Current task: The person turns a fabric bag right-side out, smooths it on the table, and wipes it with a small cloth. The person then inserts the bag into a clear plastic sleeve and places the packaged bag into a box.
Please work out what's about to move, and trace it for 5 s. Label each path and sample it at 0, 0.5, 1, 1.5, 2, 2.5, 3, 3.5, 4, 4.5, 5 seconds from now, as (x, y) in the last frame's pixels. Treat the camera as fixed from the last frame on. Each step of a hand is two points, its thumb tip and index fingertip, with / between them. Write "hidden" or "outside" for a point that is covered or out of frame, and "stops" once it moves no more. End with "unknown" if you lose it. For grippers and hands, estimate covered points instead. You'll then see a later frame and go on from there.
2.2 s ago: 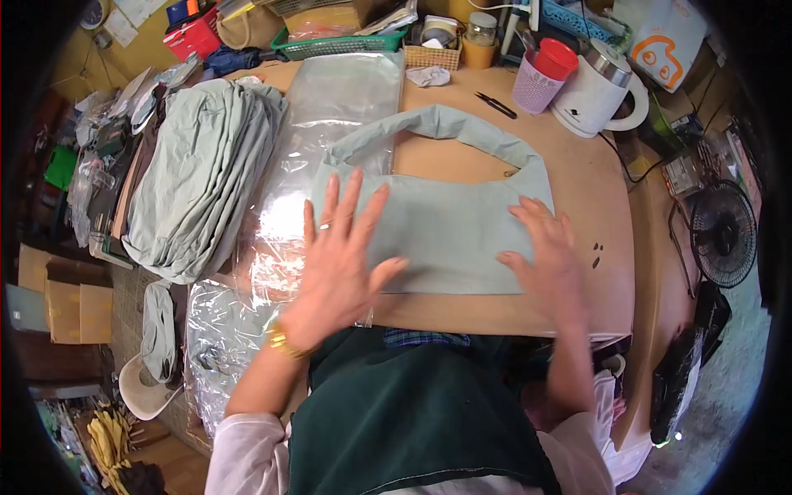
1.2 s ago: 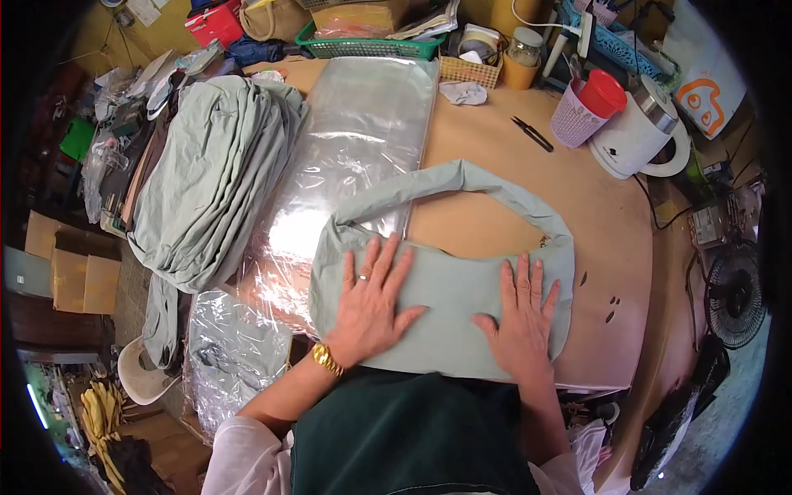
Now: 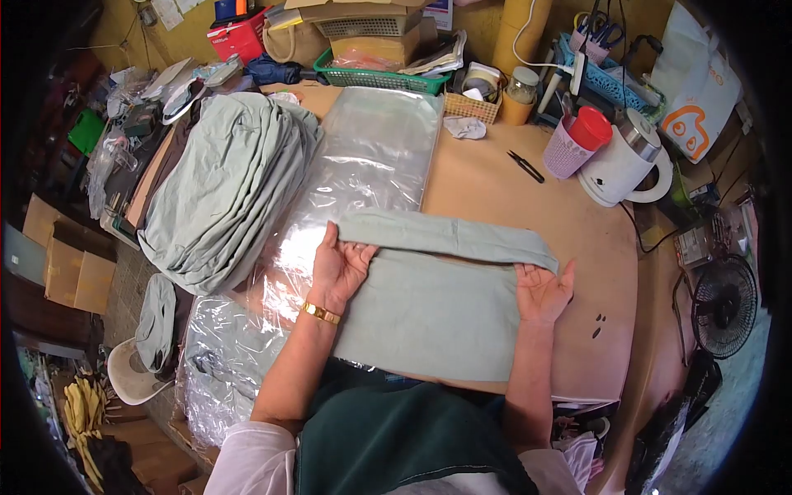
pale green fabric shoulder bag: (433, 307) (441, 301) (439, 301) (433, 305) (444, 291) stops
small white wiping cloth: (464, 126) (464, 126) (464, 126) (464, 126) (464, 126) (464, 126) (464, 126) (464, 126) (495, 136) (487, 130) (487, 130)
green plastic bottle: hidden hidden hidden hidden hidden hidden hidden hidden (679, 160) (692, 243) (589, 173)
left hand: (330, 220)/(361, 216) (472, 336)/(481, 293) (535, 292)/(545, 261) (488, 173)/(499, 160) (488, 164)/(492, 149) (474, 181)/(480, 169) (470, 182)/(476, 173) (481, 157)/(476, 139) (487, 136)/(483, 135) (496, 165)/(495, 136) (575, 197)/(570, 159)
right hand: (575, 260)/(540, 240) (456, 328)/(485, 280) (480, 325)/(514, 284) (471, 321)/(497, 276) (547, 293)/(543, 275) (660, 161)/(654, 156) (649, 151)/(643, 147) (652, 146)/(646, 142) (692, 166)/(694, 163) (725, 227)/(726, 222) (605, 142)/(620, 146)

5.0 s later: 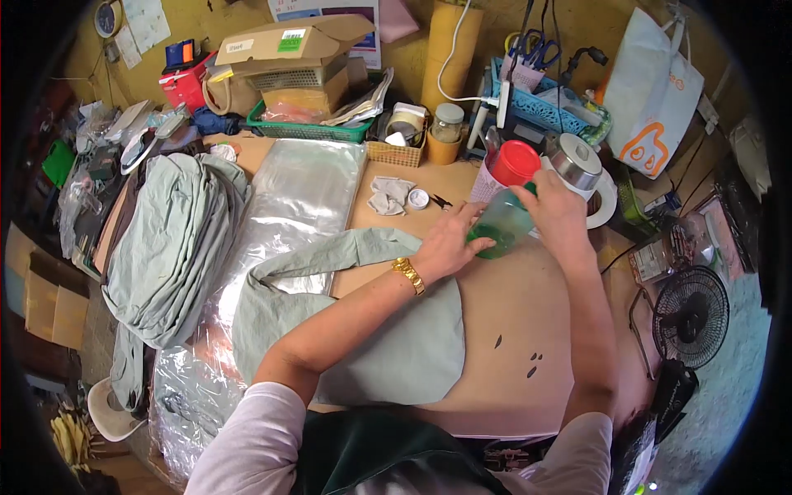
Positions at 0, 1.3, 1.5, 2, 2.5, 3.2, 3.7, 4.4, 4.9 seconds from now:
small white bottle cap: (418, 198) (418, 198) (420, 197) (474, 225) (483, 241) (488, 240) (446, 179) stops
green plastic bottle: (504, 220) (526, 230) (526, 227) (527, 241) (544, 249) (533, 245) (565, 261) (643, 229) hidden
left hand: (491, 245)/(485, 206) (478, 241)/(496, 215) (423, 209)/(418, 189) (475, 244)/(475, 218) (480, 262)/(484, 232) (490, 260)/(492, 233) (449, 191)/(441, 168) (420, 295)/(418, 261) (417, 294)/(410, 263)
right hand: (519, 186)/(538, 188) (507, 231)/(553, 217) (509, 234)/(541, 223) (534, 262)/(535, 227) (553, 267)/(546, 235) (548, 267)/(550, 234) (566, 263)/(583, 243) (658, 225)/(678, 216) (607, 185)/(615, 190)

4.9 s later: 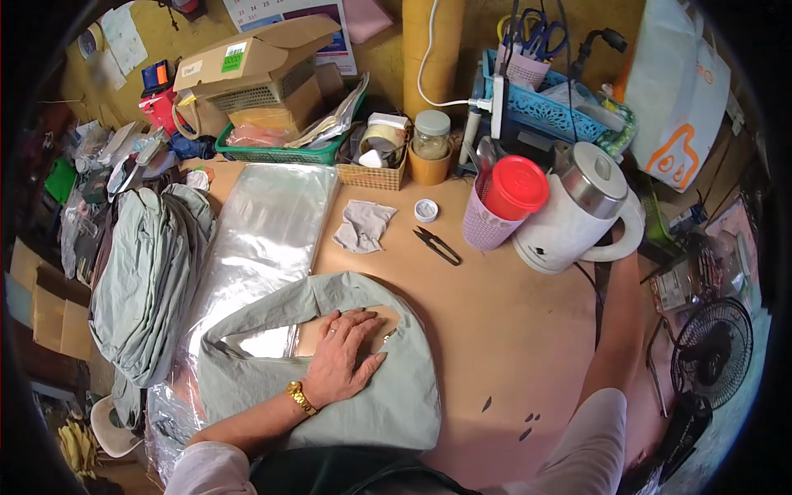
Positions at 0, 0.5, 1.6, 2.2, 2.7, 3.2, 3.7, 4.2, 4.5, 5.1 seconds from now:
pale green fabric shoulder bag: (322, 394) (322, 394) (322, 394) (322, 394) (322, 394) (322, 394) (314, 453) stops
small white wiping cloth: (364, 225) (364, 225) (313, 289) (393, 345) (331, 446) (330, 450) (395, 411) (320, 405) (333, 396) (361, 375)
left hand: (385, 358)/(377, 320) (381, 357)/(378, 321) (277, 293)/(279, 271) (314, 417)/(312, 394) (304, 462)/(298, 440) (316, 464)/(325, 457) (336, 460)/(331, 422) (335, 468)/(332, 424) stops
right hand: (627, 199)/(637, 205) (664, 229)/(667, 224) (303, 273)/(301, 266) (384, 356)/(374, 357) (326, 441)/(322, 442) (334, 456)/(327, 446) (386, 418)/(388, 414) (336, 424)/(331, 418) (344, 425)/(339, 423) (367, 398)/(358, 392)

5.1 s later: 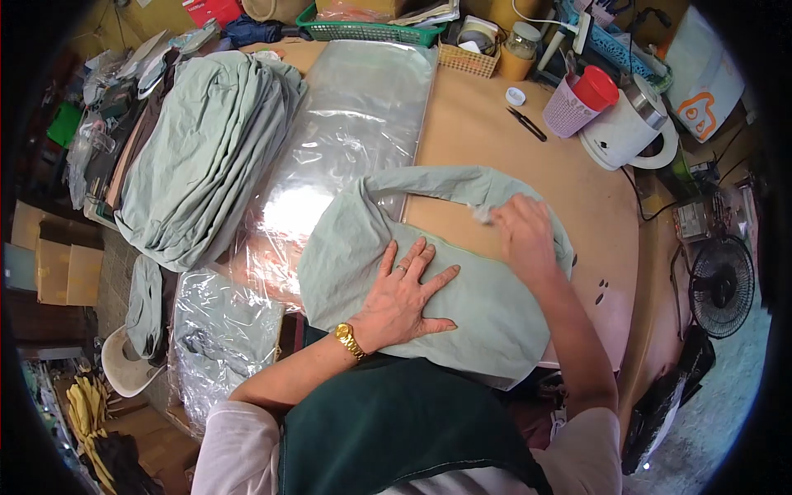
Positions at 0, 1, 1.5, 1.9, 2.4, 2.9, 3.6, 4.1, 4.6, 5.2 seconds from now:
pale green fabric shoulder bag: (433, 301) (434, 320) (432, 318) (434, 310) (438, 283) (456, 275) (457, 281) (455, 305) (454, 278) (448, 293)
small white wiping cloth: (484, 215) (433, 267) (446, 278) (463, 74) stops
left hand: (453, 326)/(455, 268) (427, 320)/(434, 290) (425, 318)/(432, 286) (389, 200)/(395, 160) (352, 173)/(339, 173) (379, 259)/(374, 220) (334, 315)/(337, 304) (425, 271)/(434, 240) (354, 177)/(379, 172) (382, 197)/(411, 210)
right hand: (492, 236)/(486, 229) (463, 264)/(454, 261) (468, 273)/(461, 274) (501, 122)/(511, 101) (554, 245)/(568, 215) (548, 294)/(569, 269) (563, 339)/(561, 334) (558, 256)/(532, 234) (605, 246)/(571, 209) (400, 173)/(406, 171)

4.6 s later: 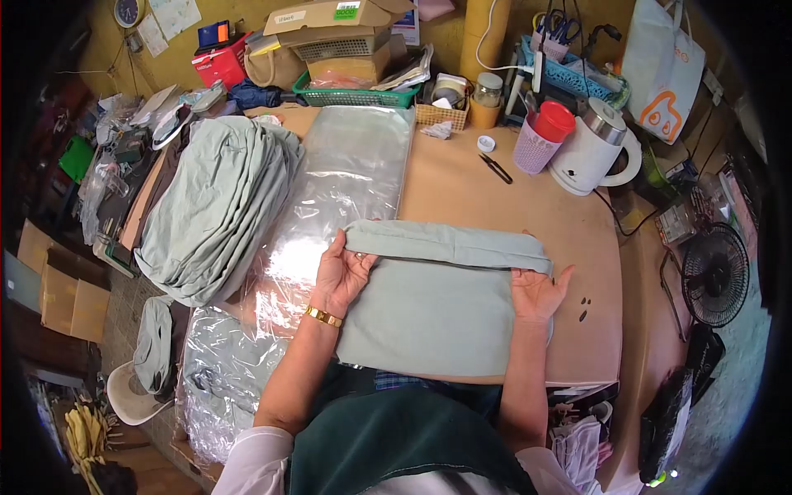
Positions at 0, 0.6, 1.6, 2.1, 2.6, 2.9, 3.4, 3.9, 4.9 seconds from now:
pale green fabric shoulder bag: (433, 307) (427, 319) (420, 317) (431, 321) (412, 316) (371, 286) (428, 309) (451, 288) (457, 295)
left hand: (344, 227)/(366, 223) (368, 242)/(393, 252) (346, 246)/(374, 252) (372, 255)/(391, 275) (286, 232)/(300, 216) (428, 310)/(427, 265) (399, 308)/(402, 288) unknown
right hand: (575, 263)/(541, 236) (380, 221)/(386, 219) (411, 226)/(420, 235) (371, 233)/(380, 231) (529, 249)/(531, 256) (516, 233)/(526, 227) (467, 331)/(487, 290) (492, 323)/(515, 285) (504, 312)/(528, 280)

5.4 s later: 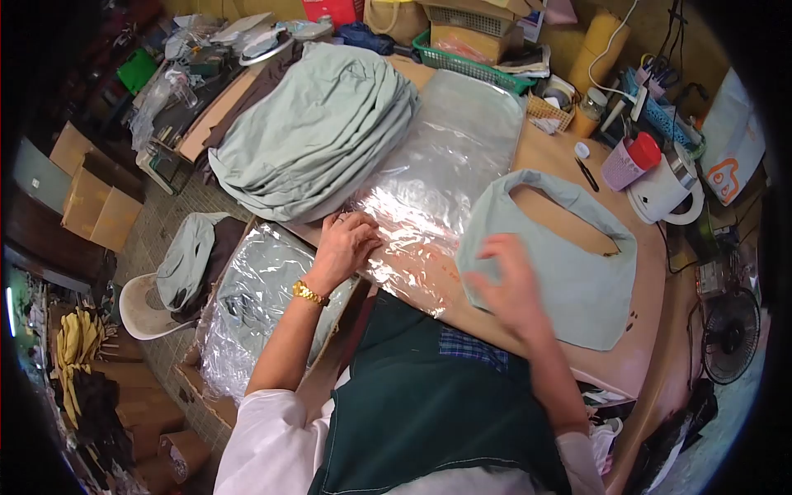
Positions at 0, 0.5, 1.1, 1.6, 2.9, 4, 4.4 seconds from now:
clear plastic sleeve: (439, 186) (439, 166) (437, 181) (444, 179) (443, 171) stops
left hand: (374, 244)/(376, 231) (410, 227)/(420, 197) (419, 295)/(431, 282) (431, 198)/(428, 180) (412, 160)/(409, 164) (377, 232)/(374, 231) (385, 244)/(374, 261)
right hand: (475, 274)/(488, 256) (423, 187)/(429, 189) (554, 279)/(575, 252) unknown

